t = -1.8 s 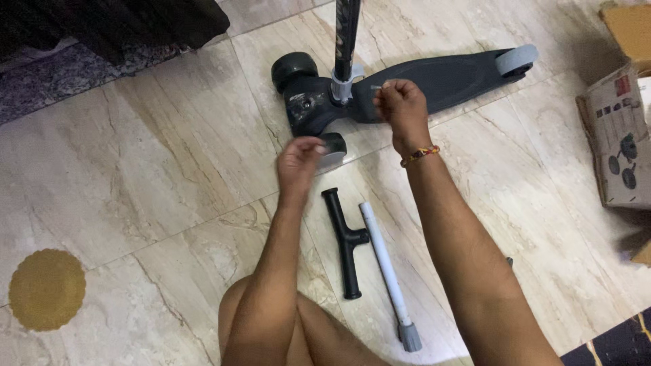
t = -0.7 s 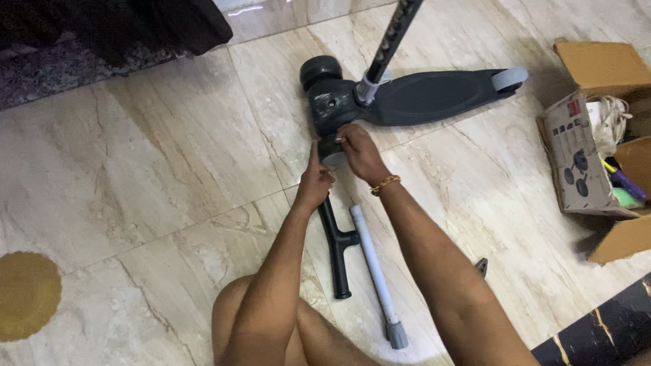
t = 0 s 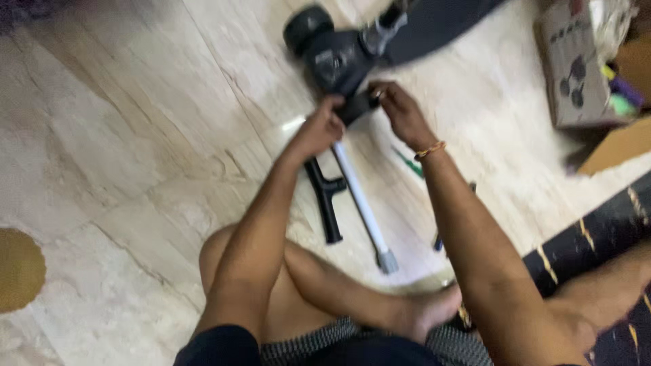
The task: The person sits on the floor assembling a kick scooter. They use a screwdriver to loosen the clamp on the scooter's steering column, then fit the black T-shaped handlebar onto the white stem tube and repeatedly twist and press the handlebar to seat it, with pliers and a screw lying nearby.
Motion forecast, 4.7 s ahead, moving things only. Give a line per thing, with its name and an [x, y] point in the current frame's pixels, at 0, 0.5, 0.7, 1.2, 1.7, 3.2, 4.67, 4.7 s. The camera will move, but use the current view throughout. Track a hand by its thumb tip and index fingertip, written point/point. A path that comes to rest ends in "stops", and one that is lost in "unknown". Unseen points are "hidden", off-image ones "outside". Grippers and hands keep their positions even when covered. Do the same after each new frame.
black kick scooter body: [392, 36] [380, 84] stops
black T-shaped handlebar: [324, 190] [324, 190] [324, 190] [324, 168] [357, 169] [347, 176] [354, 182] [354, 181]
white stem tube with gray end: [363, 206] [363, 206] [363, 206] [408, 213] [436, 217] [412, 240] stops
small silver screw: [377, 94] [383, 205] [385, 201] hidden hidden hidden hidden hidden
left hand: [342, 132]/[340, 100] [320, 146]/[324, 145] [312, 161]/[313, 165] [332, 177]/[320, 177] [359, 181]/[352, 175] [336, 191]/[337, 167] [345, 195]/[347, 170] [345, 195]/[346, 170]
right hand: [382, 98]/[376, 94] [385, 207]/[385, 201] [385, 207]/[381, 198] [402, 217]/[401, 203] [434, 226]/[430, 209] [403, 240]/[401, 229] [396, 241]/[398, 227] [396, 241]/[398, 227]

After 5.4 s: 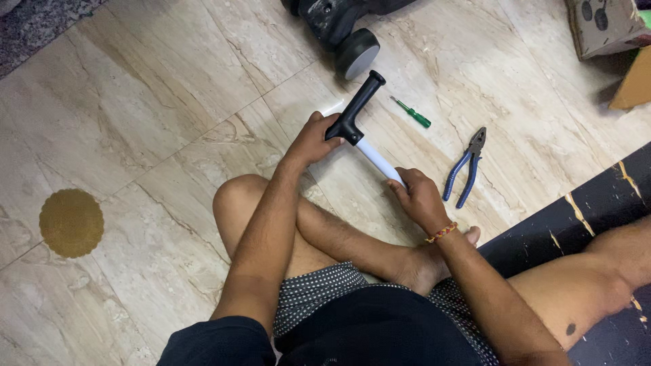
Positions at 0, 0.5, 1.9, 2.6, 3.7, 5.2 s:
black T-shaped handlebar: [345, 122] [346, 123] [344, 88] [353, 92] [348, 95] [355, 95]
white stem tube with gray end: [394, 176] [393, 176] [369, 185] [360, 196] [362, 198] [357, 202]
left hand: [343, 142]/[343, 115] [344, 142]/[344, 117] [342, 116]/[361, 112] [339, 115]/[360, 121] [349, 123]/[365, 127] [353, 123]/[367, 129]
right hand: [390, 183]/[393, 173] [391, 183]/[396, 172] [379, 181]/[381, 159] [369, 127]/[371, 120] [377, 124]/[376, 111] [372, 131]/[377, 124]

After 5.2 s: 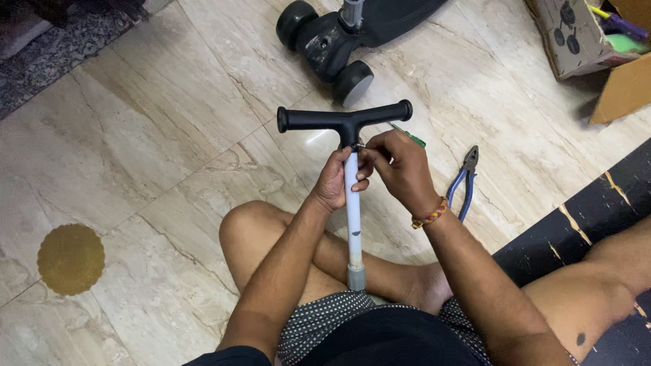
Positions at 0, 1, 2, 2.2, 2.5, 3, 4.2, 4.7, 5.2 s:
black T-shaped handlebar: [348, 122] [356, 126] [360, 126] [373, 125] [377, 129] [379, 129] [388, 130] stops
white stem tube with gray end: [354, 221] [359, 224] [359, 223] [364, 223] stops
small silver screw: [360, 145] hidden [372, 152] hidden hidden hidden hidden hidden hidden
left hand: [347, 147]/[360, 152] [349, 143]/[365, 158] [363, 150]/[361, 150] [380, 154]/[365, 150] [387, 154]/[367, 151] [388, 155]/[366, 151] [396, 157]/[376, 152] stops
right hand: [367, 153]/[371, 147] [370, 156]/[373, 152] [377, 157]/[374, 155] [385, 148]/[382, 149] [387, 151]/[378, 149] [385, 152]/[375, 148] [391, 156]/[388, 151] stops

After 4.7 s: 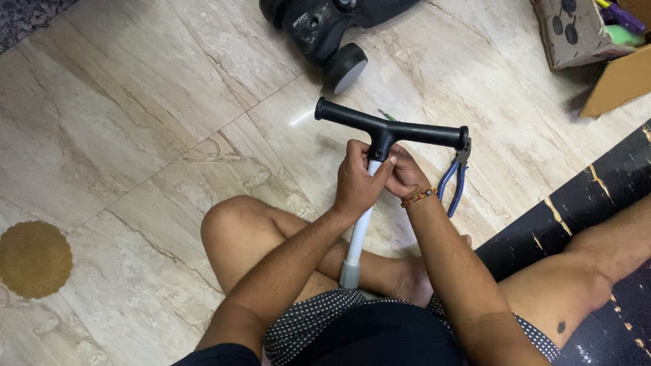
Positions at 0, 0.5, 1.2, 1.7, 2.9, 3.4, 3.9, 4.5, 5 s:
black T-shaped handlebar: [386, 130] [386, 131] [386, 131] [386, 132] [385, 133] [378, 127] [365, 113] [364, 111] [360, 103]
white stem tube with gray end: [361, 224] [361, 224] [361, 225] [360, 226] [361, 227] [360, 223] [358, 214] [374, 202] [362, 195]
left hand: [393, 159]/[372, 152] [393, 160]/[372, 152] [394, 160]/[372, 153] [393, 160]/[373, 152] [394, 160]/[371, 153] [388, 155]/[367, 150] [379, 141]/[357, 137] [323, 123]/[321, 118] [349, 129]/[349, 119]
right hand: [391, 156]/[379, 149] [387, 155]/[378, 150] [390, 154]/[385, 149] [388, 156]/[383, 147] [389, 154]/[381, 147] [391, 147]/[379, 147] [372, 124]/[372, 128] [362, 123]/[372, 119] [360, 115]/[362, 110]

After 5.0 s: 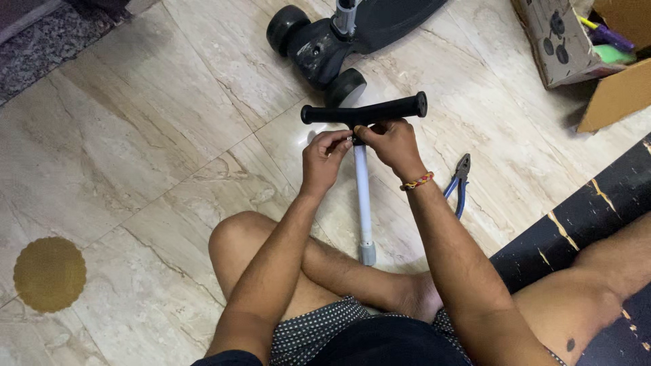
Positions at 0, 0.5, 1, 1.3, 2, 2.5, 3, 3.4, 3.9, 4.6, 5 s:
black T-shaped handlebar: [359, 117] [359, 113] [360, 114] [357, 119] [350, 125] [350, 127] [348, 128] [350, 127] [343, 119] [342, 123] [347, 123]
white stem tube with gray end: [364, 204] [364, 204] [365, 205] [361, 202] [357, 202] stops
green screwdriver: [395, 135] [395, 135] [395, 135] [395, 135] [395, 135] [395, 135] [395, 135] [395, 135] [395, 135] [363, 141] [357, 144]
right hand: [359, 128]/[362, 123] [358, 125]/[359, 121] [359, 124]/[361, 122] [363, 128]/[359, 134] [356, 143]/[357, 138] [355, 142]/[355, 134] [356, 145]/[355, 140] [357, 150]/[356, 137] [370, 146]/[373, 132] [361, 145]/[358, 135] [361, 148]/[358, 139]

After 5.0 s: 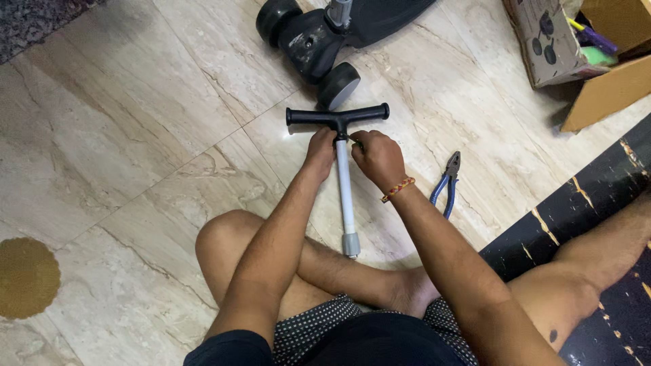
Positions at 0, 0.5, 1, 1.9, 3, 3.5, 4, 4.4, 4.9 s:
black T-shaped handlebar: [339, 120] [340, 119] [340, 120] [337, 118] [356, 115] [357, 109] [360, 113] stops
white stem tube with gray end: [346, 198] [346, 199] [346, 199] [344, 199] [356, 201] stops
green screwdriver: [359, 143] [357, 143] [352, 138] [401, 174] hidden hidden hidden hidden hidden
left hand: [334, 132]/[337, 132] [335, 131]/[339, 133] [336, 131]/[338, 135] [332, 127]/[337, 130] [350, 124]/[352, 131] [344, 119]/[350, 122] [348, 123]/[353, 127] [352, 124]/[353, 131] [356, 127]/[357, 134]
right hand: [356, 146]/[353, 137] [357, 146]/[352, 139] [350, 137]/[353, 137] [363, 156]/[364, 147] [357, 137]/[353, 132] [363, 135]/[362, 126] [368, 133]/[365, 133] stops

